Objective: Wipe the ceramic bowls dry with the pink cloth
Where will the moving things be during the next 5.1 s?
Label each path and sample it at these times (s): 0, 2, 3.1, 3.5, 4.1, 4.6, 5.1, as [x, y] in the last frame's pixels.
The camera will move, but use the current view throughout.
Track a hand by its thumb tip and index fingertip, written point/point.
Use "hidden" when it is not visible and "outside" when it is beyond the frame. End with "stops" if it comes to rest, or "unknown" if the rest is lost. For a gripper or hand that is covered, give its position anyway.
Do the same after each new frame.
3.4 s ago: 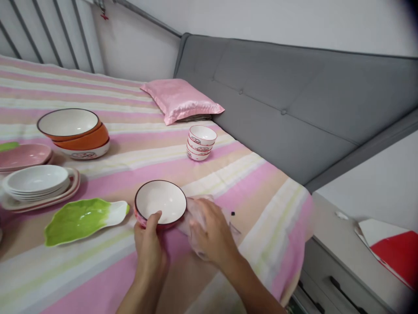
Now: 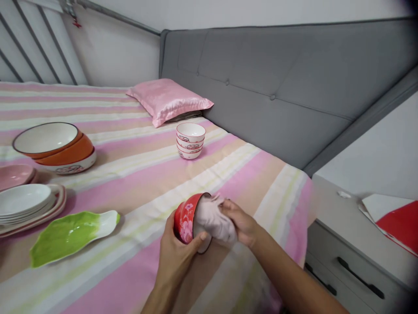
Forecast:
red floral ceramic bowl: [192, 222] [195, 213] [211, 235] [219, 229] [209, 227] [199, 230] [203, 230]
pale pink cloth: [216, 219] [196, 214] [219, 207] [218, 198] [220, 196] [201, 193] [184, 222]
left hand: [202, 229]/[182, 207] [195, 235]/[195, 223] [207, 254]/[214, 222] [206, 243]/[228, 233] [181, 218]/[193, 214] [189, 225]/[193, 231] unknown
right hand: [215, 208]/[208, 203] [186, 244]/[172, 227] [214, 201]/[212, 209] [217, 196]/[211, 204] [223, 189]/[210, 192] [215, 202]/[203, 192] [192, 249]/[180, 217]

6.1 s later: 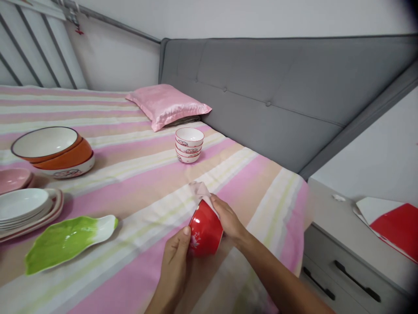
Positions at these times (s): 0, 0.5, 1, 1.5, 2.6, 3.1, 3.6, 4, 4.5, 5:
red floral ceramic bowl: [205, 229] [192, 220] [182, 213] [180, 212] [174, 219] [180, 226] [184, 227] [189, 228] [184, 227] [185, 227]
pale pink cloth: [202, 194] [188, 218] [189, 217] [192, 216] [199, 220] [201, 219] [201, 222] [204, 216] [206, 217] [205, 226]
left hand: [193, 226]/[200, 241] [179, 225]/[177, 222] [170, 225]/[169, 206] [159, 224]/[164, 204] [155, 221]/[167, 211] [166, 219]/[173, 209] [172, 219]/[177, 209] [177, 219]/[178, 209] [167, 220]/[172, 209] [173, 219]/[176, 209]
right hand: [210, 197]/[200, 194] [183, 239]/[167, 221] [183, 237]/[167, 224] [189, 236]/[171, 227] [195, 234]/[197, 211] [201, 226]/[198, 207] [194, 236]/[204, 204] [201, 215]/[202, 199] [201, 222]/[199, 198] [193, 238]/[201, 196]

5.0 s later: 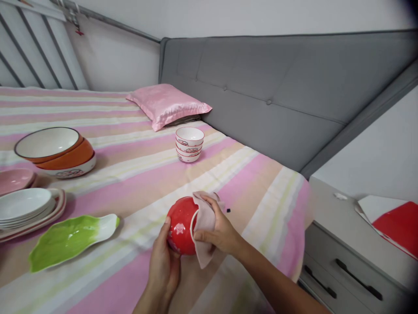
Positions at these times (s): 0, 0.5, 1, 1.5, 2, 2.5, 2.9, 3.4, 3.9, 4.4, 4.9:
pale pink cloth: [206, 224] [209, 215] [210, 220] [205, 220] [208, 220] [209, 219] [207, 223] [210, 221] [204, 223] stops
right hand: [194, 237]/[201, 195] [205, 207]/[199, 195] [201, 232]/[199, 196] [196, 219]/[199, 195] [200, 226]/[199, 196] [205, 208]/[199, 196] [197, 238]/[200, 195] [200, 218]/[202, 195] [205, 216]/[198, 200] [214, 243]/[198, 202] [201, 253]/[200, 201]

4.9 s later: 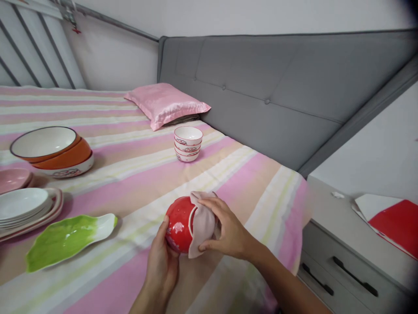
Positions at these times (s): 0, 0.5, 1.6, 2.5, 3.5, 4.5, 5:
red floral ceramic bowl: [183, 225] [187, 225] [208, 234] [203, 241] [199, 239] [194, 247] [208, 228]
pale pink cloth: [203, 222] [204, 220] [213, 204] [203, 214] [206, 214] [206, 215] [223, 204]
left hand: [172, 217]/[175, 207] [176, 217]/[179, 208] [202, 231]/[203, 251] [198, 230]/[202, 238] [209, 244]/[202, 246] [208, 257]/[196, 260] [215, 259]/[213, 251]
right hand: [199, 252]/[197, 200] [203, 247]/[195, 212] [216, 200]/[207, 198] [204, 222]/[187, 209] [202, 234]/[184, 222] [198, 241]/[180, 229] [220, 194]/[206, 193]

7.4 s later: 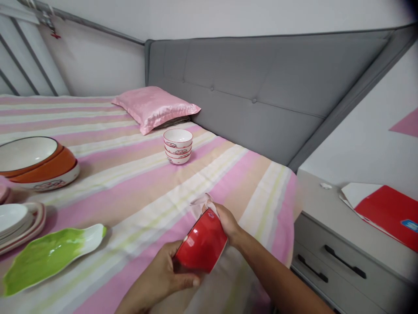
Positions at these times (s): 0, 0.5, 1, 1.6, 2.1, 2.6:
red floral ceramic bowl: [202, 242] [200, 244] [192, 253] [202, 242] [203, 242] [195, 253]
pale pink cloth: [203, 206] [204, 206] [203, 211] [203, 205] [204, 206] [200, 216]
left hand: [202, 280]/[204, 264] [195, 266]/[194, 264] [203, 260]/[199, 264] [198, 257]/[194, 258] [195, 268]/[194, 262] [196, 264]/[188, 265]
right hand: [207, 204]/[205, 214] [206, 203]/[201, 215] [187, 239]/[187, 242] [207, 201]/[207, 216] [211, 199]/[210, 209] [192, 228]/[197, 239]

